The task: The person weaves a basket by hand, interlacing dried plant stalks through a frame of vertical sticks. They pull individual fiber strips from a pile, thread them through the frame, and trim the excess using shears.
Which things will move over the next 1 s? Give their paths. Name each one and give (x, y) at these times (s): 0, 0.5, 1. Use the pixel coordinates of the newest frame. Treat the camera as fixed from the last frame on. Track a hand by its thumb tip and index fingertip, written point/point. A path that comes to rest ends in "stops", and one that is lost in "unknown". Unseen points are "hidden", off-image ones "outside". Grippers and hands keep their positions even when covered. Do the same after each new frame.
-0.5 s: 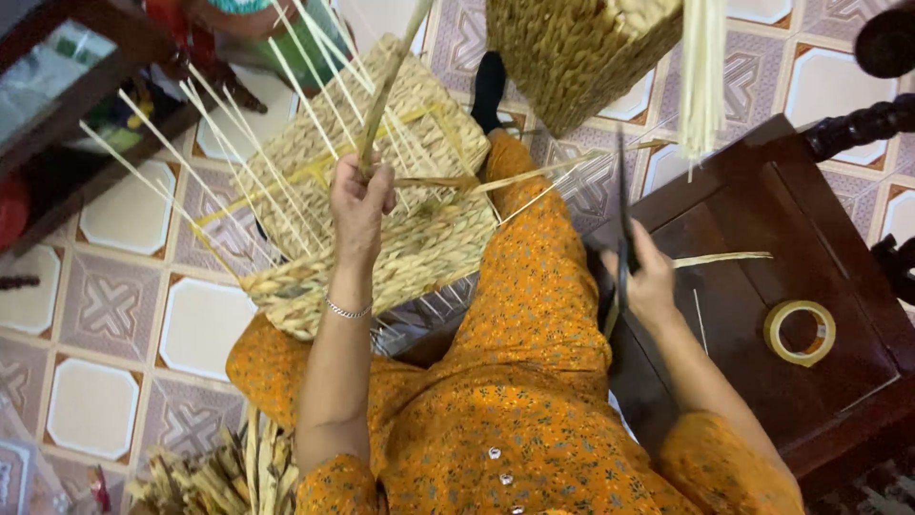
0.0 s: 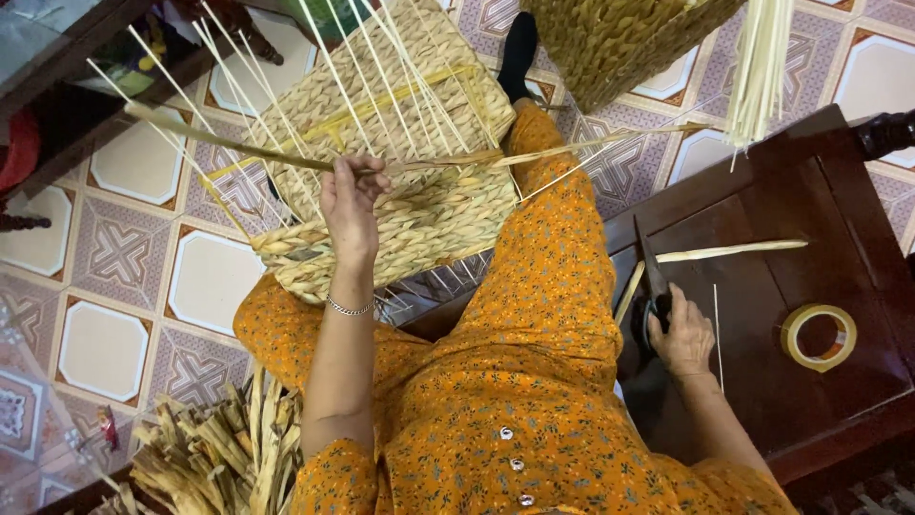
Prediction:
long dried plant stalk: (272, 154) (319, 194) (340, 212)
left hand: (340, 162)/(360, 164) (355, 171)/(362, 154) (357, 198)/(369, 188)
right hand: (649, 316)/(672, 282) (534, 201)/(537, 187) (514, 147)/(512, 152)

